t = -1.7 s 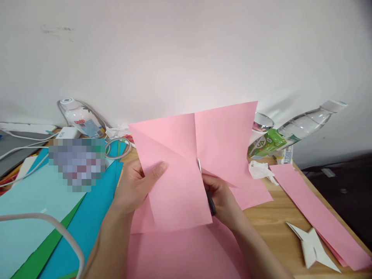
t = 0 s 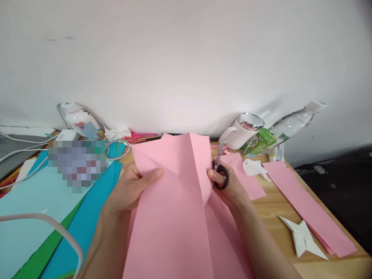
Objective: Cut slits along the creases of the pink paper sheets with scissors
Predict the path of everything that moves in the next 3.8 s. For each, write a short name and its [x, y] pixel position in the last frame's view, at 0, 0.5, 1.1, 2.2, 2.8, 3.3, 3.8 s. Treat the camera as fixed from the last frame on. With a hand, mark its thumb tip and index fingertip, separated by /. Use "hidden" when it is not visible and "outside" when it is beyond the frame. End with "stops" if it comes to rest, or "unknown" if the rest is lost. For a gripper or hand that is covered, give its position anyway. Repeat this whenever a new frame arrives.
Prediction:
black-handled scissors: [220, 169] [259, 162] [193, 169] [195, 166] stops
creased pink paper sheet: [177, 194] [182, 177] [182, 172] [188, 171] stops
left hand: [164, 170]/[165, 173] [157, 161]/[157, 159] [151, 156]/[150, 151] [161, 160]/[160, 154] [161, 161]/[160, 155] [160, 162]/[159, 157] [163, 163]/[163, 160]
right hand: [207, 169]/[206, 165] [237, 156]/[244, 153] [192, 212]/[187, 203] [187, 203]/[190, 196] [191, 199]/[194, 198] [190, 199]/[193, 199] [188, 202]/[190, 193]

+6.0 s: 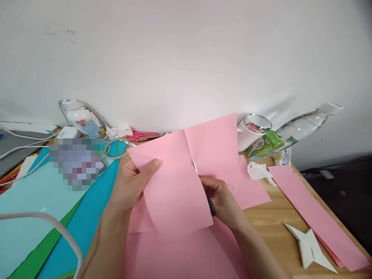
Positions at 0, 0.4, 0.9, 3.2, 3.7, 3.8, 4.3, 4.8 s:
black-handled scissors: [205, 191] [198, 169] [197, 169] [220, 182] [239, 191] [239, 189] [232, 173] [241, 168]
creased pink paper sheet: [186, 169] [190, 183] [191, 182] [192, 151] [181, 192] [184, 191] [195, 162] [197, 162]
left hand: [159, 162]/[160, 159] [163, 166]/[167, 164] [163, 166]/[165, 170] [170, 168]/[175, 148] [117, 146]/[165, 149] [120, 146]/[160, 153] [164, 164]/[165, 142] [175, 177]/[175, 160]
right hand: [190, 204]/[191, 199] [189, 209]/[186, 196] [189, 207]/[192, 196] [211, 167]/[208, 172] [218, 181]/[226, 185] [221, 180]/[233, 186] [214, 171]/[213, 161] [223, 163]/[229, 154]

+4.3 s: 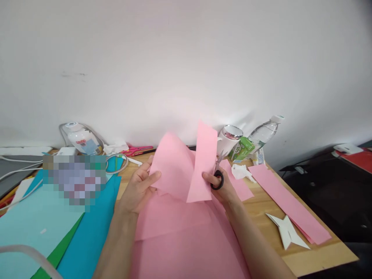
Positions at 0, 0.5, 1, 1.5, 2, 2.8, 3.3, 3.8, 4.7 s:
black-handled scissors: [217, 174] [225, 170] [229, 169] [225, 168] [195, 190] [194, 192] stops
creased pink paper sheet: [187, 168] [190, 168] [192, 163] [176, 140] [151, 126] [161, 124] [162, 125] [162, 126] [163, 129]
left hand: [162, 171]/[161, 154] [172, 181]/[171, 168] [170, 179]/[172, 172] [167, 172]/[169, 165] [156, 165]/[151, 152] [162, 169]/[160, 165] stops
right hand: [204, 174]/[203, 167] [210, 167]/[215, 159] [213, 166]/[219, 160] [211, 166]/[216, 160] [188, 205]/[187, 191] [184, 202]/[185, 192] stops

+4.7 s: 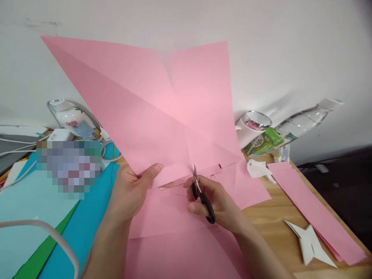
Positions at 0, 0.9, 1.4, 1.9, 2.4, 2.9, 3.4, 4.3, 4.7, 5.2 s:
creased pink paper sheet: [166, 110] [169, 115] [170, 115] [173, 118] [173, 119] [175, 119] [178, 121] [158, 126] [159, 126] [161, 132]
left hand: [160, 165]/[162, 158] [159, 165]/[161, 161] [161, 167]/[164, 162] [164, 166]/[165, 161] [164, 167]/[166, 162] [163, 169]/[167, 165] [164, 170]/[169, 167] [164, 169]/[168, 169] [166, 172]/[171, 171] [165, 173]/[170, 171]
right hand: [186, 208]/[187, 192] [185, 204]/[188, 194] [185, 207]/[186, 191] [186, 205]/[186, 189] [185, 201]/[188, 192] [185, 204]/[191, 195] [185, 205]/[194, 198] [186, 200]/[189, 192] [185, 202]/[195, 196] [186, 200]/[195, 197]

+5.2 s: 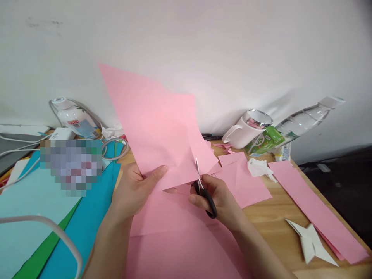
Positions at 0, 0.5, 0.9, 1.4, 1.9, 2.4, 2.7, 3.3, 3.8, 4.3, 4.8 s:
left hand: [166, 171]/[171, 169] [166, 170]/[170, 170] [166, 170]/[171, 170] [167, 171]/[172, 172] [168, 172]/[173, 171] [171, 173]/[176, 171] [171, 173]/[177, 171] [173, 173]/[178, 172] [173, 173]/[179, 175] [171, 173]/[178, 175] [175, 175]/[180, 174]
right hand: [186, 198]/[195, 195] [186, 196]/[192, 192] [188, 194]/[191, 190] [188, 195]/[196, 194] [188, 193]/[196, 194] [187, 198]/[196, 190] [188, 197]/[195, 188] [190, 195]/[195, 186] [189, 195]/[194, 187] [188, 194]/[196, 190] [193, 193]/[190, 182]

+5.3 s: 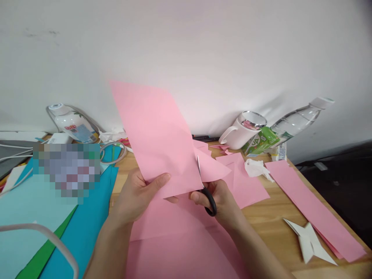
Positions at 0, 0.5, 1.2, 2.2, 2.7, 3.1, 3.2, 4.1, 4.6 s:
black-handled scissors: [205, 188] [205, 188] [205, 188] [213, 177] [224, 163] [183, 214] [178, 219] [175, 221] [237, 175]
creased pink paper sheet: [160, 139] [160, 140] [160, 139] [147, 136] [182, 163] stops
pink paper half-sheet: hidden hidden hidden [177, 207] [177, 207] [177, 207] [177, 207] [162, 217] [195, 162]
left hand: [172, 178]/[176, 182] [172, 177]/[176, 181] [171, 179]/[176, 177] [165, 166]/[164, 156] [163, 161]/[160, 157] [156, 161]/[150, 154] [152, 159]/[148, 153] [145, 158]/[144, 153] [158, 160]/[146, 146]
right hand: [189, 194]/[185, 179] [189, 197]/[190, 190] [188, 199]/[194, 195] [200, 181]/[202, 168] [220, 166]/[220, 156] [181, 225]/[176, 210] [180, 236]/[173, 221] [185, 226]/[170, 224] [225, 165]/[236, 168]

